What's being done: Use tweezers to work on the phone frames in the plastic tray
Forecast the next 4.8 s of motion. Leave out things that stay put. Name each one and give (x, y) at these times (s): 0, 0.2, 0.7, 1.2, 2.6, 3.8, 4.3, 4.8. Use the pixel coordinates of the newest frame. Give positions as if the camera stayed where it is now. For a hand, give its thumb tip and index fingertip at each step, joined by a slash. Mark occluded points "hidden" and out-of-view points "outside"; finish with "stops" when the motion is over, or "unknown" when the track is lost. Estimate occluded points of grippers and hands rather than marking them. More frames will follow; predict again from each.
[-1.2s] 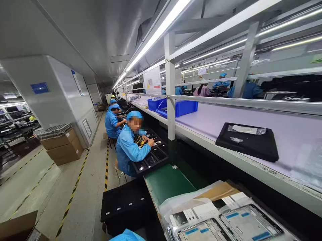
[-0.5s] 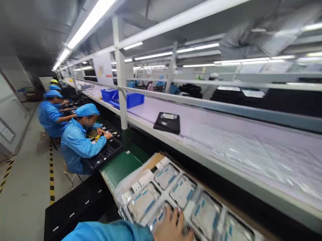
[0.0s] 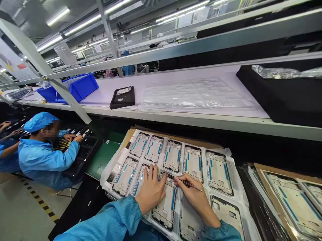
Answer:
right hand: (175, 177)/(176, 183) (175, 179)/(176, 183) (175, 181)/(175, 184) (175, 182)/(174, 182) (176, 183)/(175, 182) stops

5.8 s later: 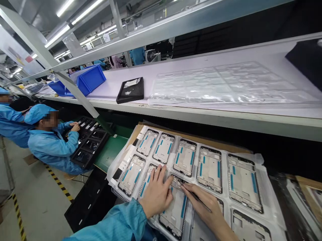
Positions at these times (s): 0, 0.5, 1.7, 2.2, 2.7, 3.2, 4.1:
metal tweezers: (194, 195) (197, 198) (201, 195) (200, 194) (201, 195) (201, 196) (204, 195)
right hand: (186, 192)/(183, 188) (186, 192)/(183, 188) (188, 188)/(187, 188) (188, 187)/(186, 188) (188, 188)/(187, 189) (188, 188)/(186, 190) (189, 186)/(189, 191)

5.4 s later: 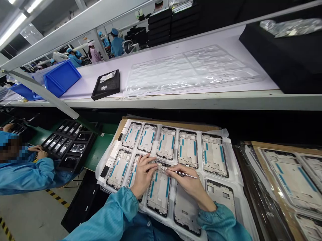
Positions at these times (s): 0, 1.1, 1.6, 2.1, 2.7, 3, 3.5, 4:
left hand: (156, 166)/(160, 167) (154, 174)/(160, 164) (156, 174)/(160, 163) (157, 175)/(160, 162) (157, 175)/(160, 162) (157, 175)/(160, 163) (154, 175)/(159, 164) (154, 175)/(160, 164)

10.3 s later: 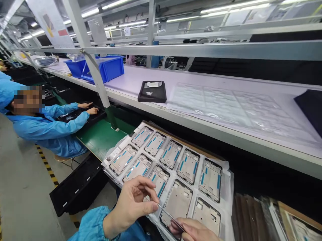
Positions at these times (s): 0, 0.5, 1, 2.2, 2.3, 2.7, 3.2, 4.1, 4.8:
metal tweezers: (172, 218) hidden hidden outside outside (209, 202) (204, 200) (207, 203) (206, 203)
left hand: (161, 208)/(154, 189) (190, 209)/(191, 192) (190, 202)/(188, 187) (180, 183)/(187, 182) (179, 186)/(185, 180) (172, 191)/(179, 179) (172, 191)/(180, 182) (170, 190)/(181, 183) (173, 193)/(180, 182)

